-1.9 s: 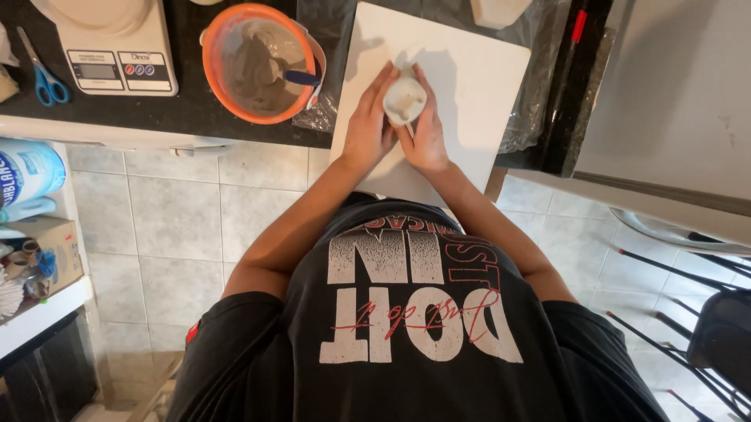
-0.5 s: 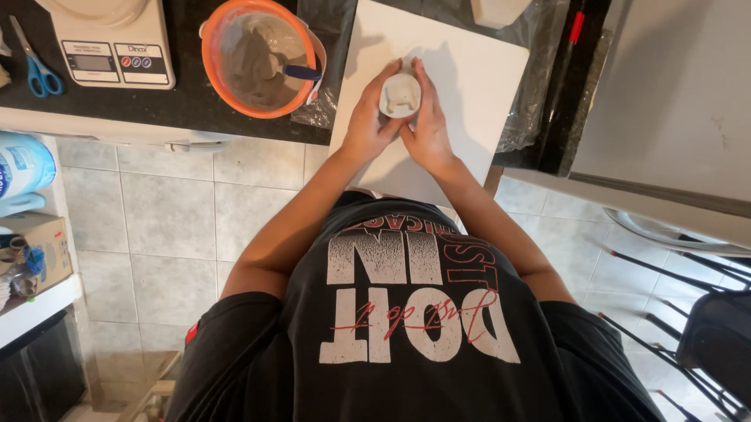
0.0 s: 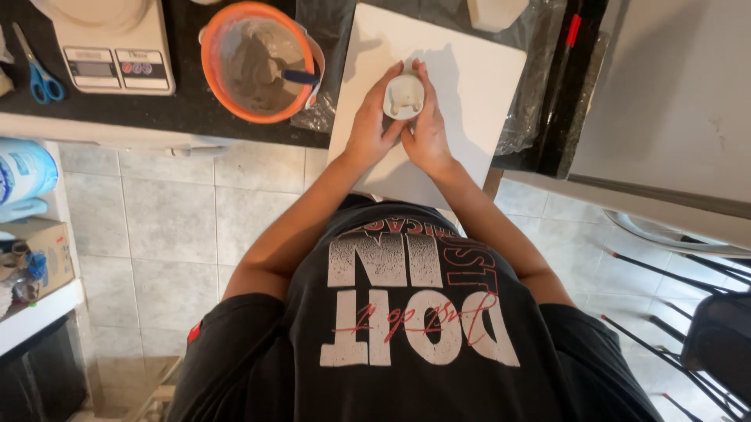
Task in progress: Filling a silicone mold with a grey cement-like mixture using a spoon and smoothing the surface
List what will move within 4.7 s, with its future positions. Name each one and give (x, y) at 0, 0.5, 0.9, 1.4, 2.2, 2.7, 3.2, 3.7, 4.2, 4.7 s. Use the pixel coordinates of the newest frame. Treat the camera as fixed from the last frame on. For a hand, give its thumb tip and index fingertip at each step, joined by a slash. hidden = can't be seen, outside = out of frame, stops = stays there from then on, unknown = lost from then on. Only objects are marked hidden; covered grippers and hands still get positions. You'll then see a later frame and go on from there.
left hand: (411, 111)/(396, 67) (411, 116)/(398, 70) (412, 119)/(395, 76) (409, 121)/(392, 75) (404, 122)/(391, 72) (411, 125)/(388, 74) (397, 123)/(384, 85) (398, 122)/(386, 84) (399, 117)/(388, 77) (396, 120)/(381, 83)
right hand: (406, 113)/(425, 69) (405, 115)/(428, 72) (407, 124)/(424, 74) (406, 125)/(421, 75) (395, 121)/(426, 68) (392, 123)/(423, 70) (411, 135)/(470, 84) (408, 126)/(461, 71) (395, 120)/(432, 67) (390, 128)/(420, 76)

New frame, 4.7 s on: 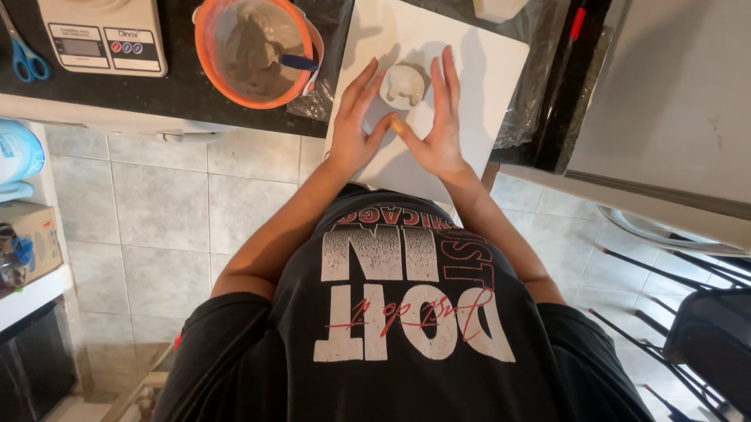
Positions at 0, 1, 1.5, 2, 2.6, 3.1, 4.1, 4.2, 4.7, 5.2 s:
blue-handled spoon: (290, 60) (290, 60) (262, 29) (292, 47) (473, 73) (429, 120) (285, 59) (272, 62) (343, 32) (449, 108)
left hand: (395, 111)/(382, 72) (356, 123)/(348, 97) (242, 105)/(246, 111) (243, 107)/(246, 108) (276, 136)/(290, 137) (294, 134)/(308, 137) (257, 133)/(232, 104) (259, 136)/(232, 104) (277, 140)/(263, 116) (329, 145)/(332, 137)
right hand: (390, 119)/(422, 66) (414, 99)/(429, 43) (248, 27)/(244, 17) (308, 20)/(301, 28) (529, 71)/(512, 68) (438, 160)/(436, 141) (305, 61)/(295, 56) (271, 63)/(261, 59) (383, 11)/(370, 13) (479, 130)/(476, 121)

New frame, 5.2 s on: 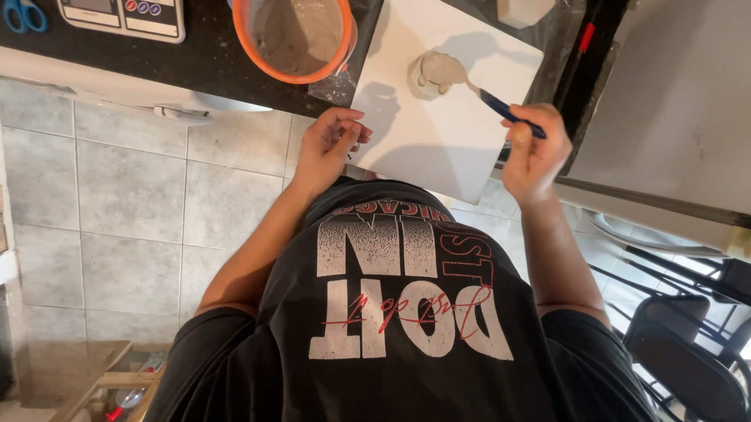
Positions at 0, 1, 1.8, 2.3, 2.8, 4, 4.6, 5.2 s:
small white silicone mold: (428, 77) (428, 77) (443, 70) (442, 71) (441, 68) stops
blue-handled spoon: (486, 97) (416, 25) (310, 64) stops
left hand: (358, 127)/(362, 119) (353, 132)/(357, 129) (443, 91)/(438, 42) (450, 89)/(440, 39) (450, 84)/(442, 36) (426, 109)/(409, 50) (425, 114)/(410, 59) (415, 115)/(417, 66)
right hand: (524, 117)/(517, 110) (474, 34)/(465, 27) (429, 88)/(474, 49) (422, 87)/(475, 41) (421, 86)/(477, 39) (481, 177)/(471, 184) (478, 183)/(474, 190) (418, 167)/(408, 182)

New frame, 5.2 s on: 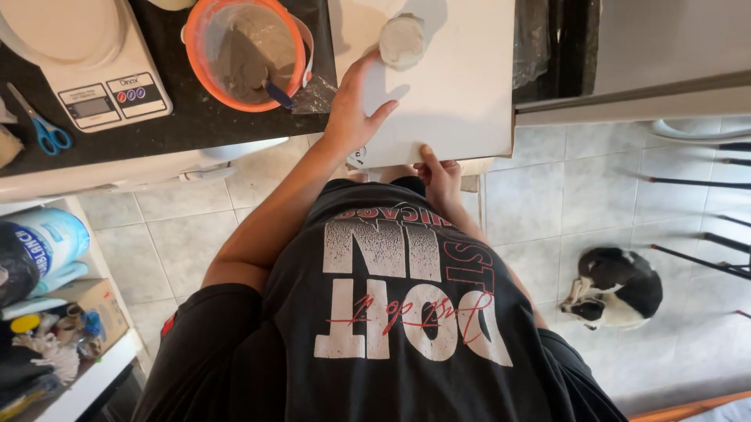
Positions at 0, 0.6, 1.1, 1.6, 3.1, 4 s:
left hand: (396, 99)/(378, 51) (416, 86)/(393, 14) (417, 84)/(392, 12) (419, 86)/(392, 13) (423, 84)/(395, 10) (424, 71)/(403, 18)
right hand: (423, 148)/(418, 167) (431, 149)/(429, 168) (431, 151)/(441, 176) (433, 151)/(440, 173) (425, 158)/(439, 185) (398, 82)/(435, 20)

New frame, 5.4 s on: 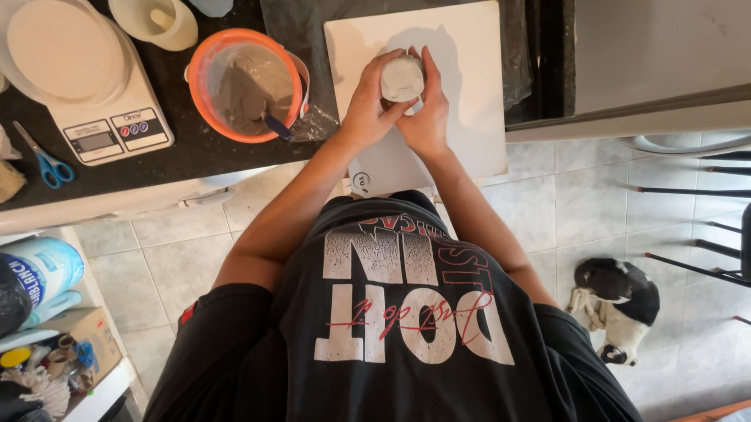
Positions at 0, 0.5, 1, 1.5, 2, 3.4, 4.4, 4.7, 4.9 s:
small white silicone mold: (401, 80) (403, 90) (405, 84) (405, 86) (405, 93) (407, 95) (401, 90) (410, 87) (412, 85)
right hand: (384, 101)/(427, 49) (386, 104)/(429, 56) (390, 105)/(430, 58) (388, 106)/(430, 57) (391, 107)/(430, 59) (394, 108)/(433, 63) (392, 110)/(427, 62) (395, 108)/(429, 57) (395, 108)/(428, 55)

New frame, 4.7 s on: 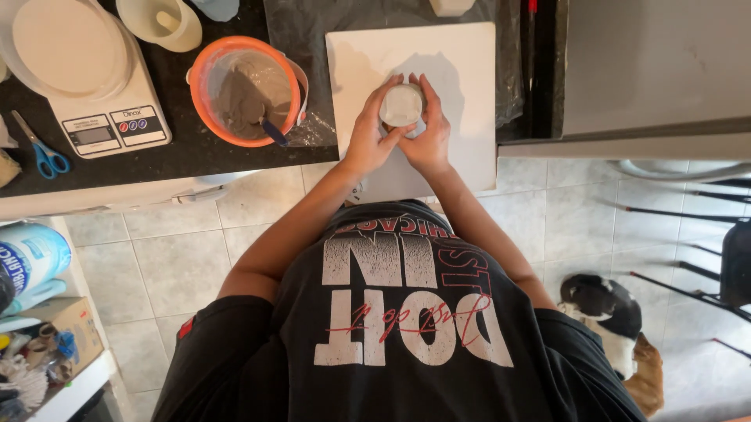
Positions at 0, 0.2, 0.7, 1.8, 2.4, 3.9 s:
small white silicone mold: (401, 105) (403, 105) (404, 102) (388, 117) stops
blue-handled spoon: (270, 128) (270, 128) (270, 128) (259, 98) (269, 117) (257, 101)
left hand: (415, 121)/(396, 75) (416, 120)/(395, 75) (418, 121)/(394, 76) (282, 156)/(292, 151) (255, 143)/(273, 145) (255, 136)/(271, 142)
right hand: (389, 120)/(424, 74) (389, 120)/(423, 72) (422, 135)/(432, 100) (257, 96)/(253, 94) (266, 110)/(265, 109) (283, 105)/(284, 108)

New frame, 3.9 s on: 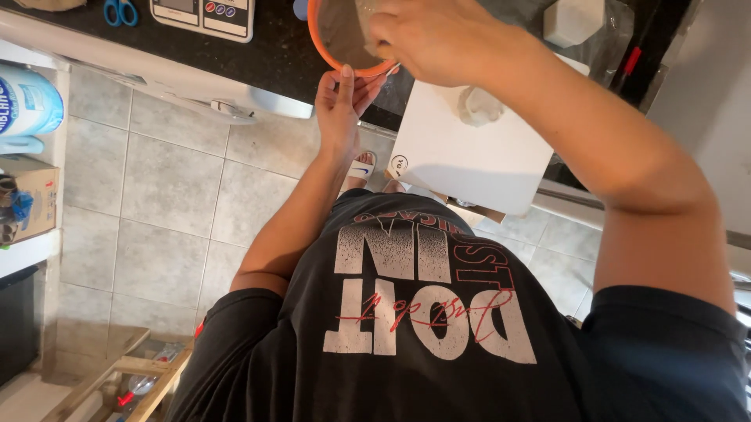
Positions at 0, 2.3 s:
left hand: (346, 70)/(355, 83) (427, 129)/(420, 107)

